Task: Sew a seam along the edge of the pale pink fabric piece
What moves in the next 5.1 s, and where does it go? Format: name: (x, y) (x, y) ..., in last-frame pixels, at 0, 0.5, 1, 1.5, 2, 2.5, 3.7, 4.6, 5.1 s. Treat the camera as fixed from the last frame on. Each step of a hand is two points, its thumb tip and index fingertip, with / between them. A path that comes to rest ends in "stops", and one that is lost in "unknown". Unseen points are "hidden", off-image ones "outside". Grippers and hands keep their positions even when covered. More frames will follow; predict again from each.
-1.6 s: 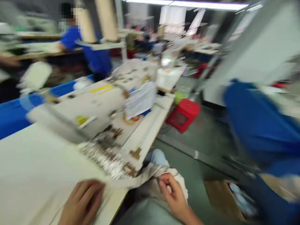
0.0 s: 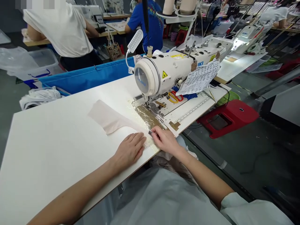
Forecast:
pale pink fabric piece: (118, 121) (118, 120) (120, 120) (122, 120) (121, 119) (123, 118) (126, 117) (124, 119) (126, 121)
small flat grey metal tool: (150, 133) (148, 134) (156, 137) (153, 137) (155, 139) (152, 136) (154, 136) (151, 133) (153, 135)
left hand: (144, 147)/(146, 139) (144, 147)/(148, 139) (144, 147)/(149, 139) (144, 149)/(150, 140) (144, 145)/(148, 137) (146, 149)/(150, 140) (147, 150)/(152, 141) (145, 146)/(149, 138) (146, 145)/(149, 138)
right hand: (153, 134)/(152, 134) (150, 135)/(149, 135) (159, 138)/(157, 140) (156, 139)/(153, 139) (160, 142)/(160, 144) (154, 138)/(153, 139) (156, 139)/(154, 139) (154, 135)/(151, 135) (158, 140)/(157, 141)

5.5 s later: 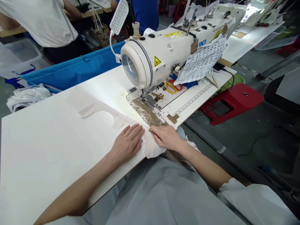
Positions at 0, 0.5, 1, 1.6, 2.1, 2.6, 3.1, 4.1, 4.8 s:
pale pink fabric piece: (118, 117) (117, 118) (118, 118) (115, 116) (115, 117) (116, 116) (113, 114) (114, 113) (114, 112)
small flat grey metal tool: (150, 129) (148, 129) (155, 131) (144, 126) (148, 124) (149, 129) (147, 128) (153, 130) (148, 127)
right hand: (154, 133)/(153, 135) (151, 131)/(149, 132) (160, 134)/(159, 137) (145, 129)/(144, 128) (151, 125)/(149, 125) (153, 133)/(152, 134) (151, 131)/(149, 132) (157, 131)/(154, 132) (152, 131)/(151, 132)

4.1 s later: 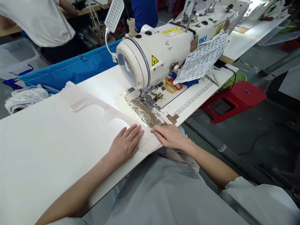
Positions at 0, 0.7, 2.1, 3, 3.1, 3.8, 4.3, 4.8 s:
small flat grey metal tool: (152, 131) (148, 128) (148, 129) (148, 128) (148, 129) (147, 126) (143, 126) (148, 128)
right hand: (156, 132)/(154, 133) (151, 132)/(150, 133) (152, 132)/(151, 133) (151, 131)/(149, 131) (152, 132)/(151, 133) (149, 128)/(147, 127) (147, 129)/(146, 130) (151, 129)/(148, 129)

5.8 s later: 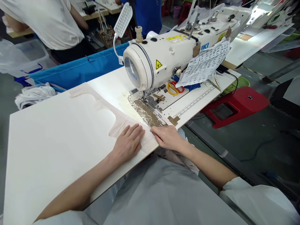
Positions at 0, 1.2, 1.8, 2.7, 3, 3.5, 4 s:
pale pink fabric piece: (114, 111) (114, 112) (115, 112) (117, 114) (118, 114) (119, 115) (120, 115)
small flat grey metal tool: (151, 130) (146, 128) (149, 129) (155, 131) (154, 132) (161, 134) (159, 133)
left hand: (139, 141)/(144, 132) (139, 142)/(145, 132) (140, 144)/(147, 134) (145, 147)/(153, 136) (148, 147)/(154, 136) (150, 147)/(155, 137) (153, 149)/(158, 138)
right hand: (155, 134)/(154, 135) (150, 130)/(149, 131) (153, 132)/(151, 132) (159, 133)/(156, 133) (157, 134)/(156, 134) (166, 137)/(164, 138) (163, 135)/(160, 136)

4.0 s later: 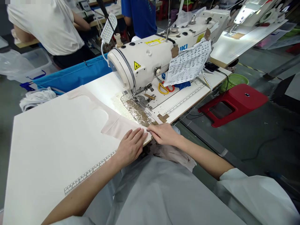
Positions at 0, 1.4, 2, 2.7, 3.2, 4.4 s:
pale pink fabric piece: (110, 113) (112, 114) (114, 115) (119, 119) (116, 123) (115, 124)
small flat grey metal tool: (148, 130) (154, 132) hidden hidden hidden (136, 138)
left hand: (141, 144)/(147, 134) (142, 145)/(150, 134) (144, 143)/(148, 134) (128, 137)/(128, 136) (130, 145)/(130, 142) (139, 141)/(137, 138)
right hand: (151, 132)/(149, 132) (159, 136)/(159, 138) (161, 96)/(160, 97) (153, 133)/(148, 130) (139, 138)/(135, 136) (143, 136)/(142, 131)

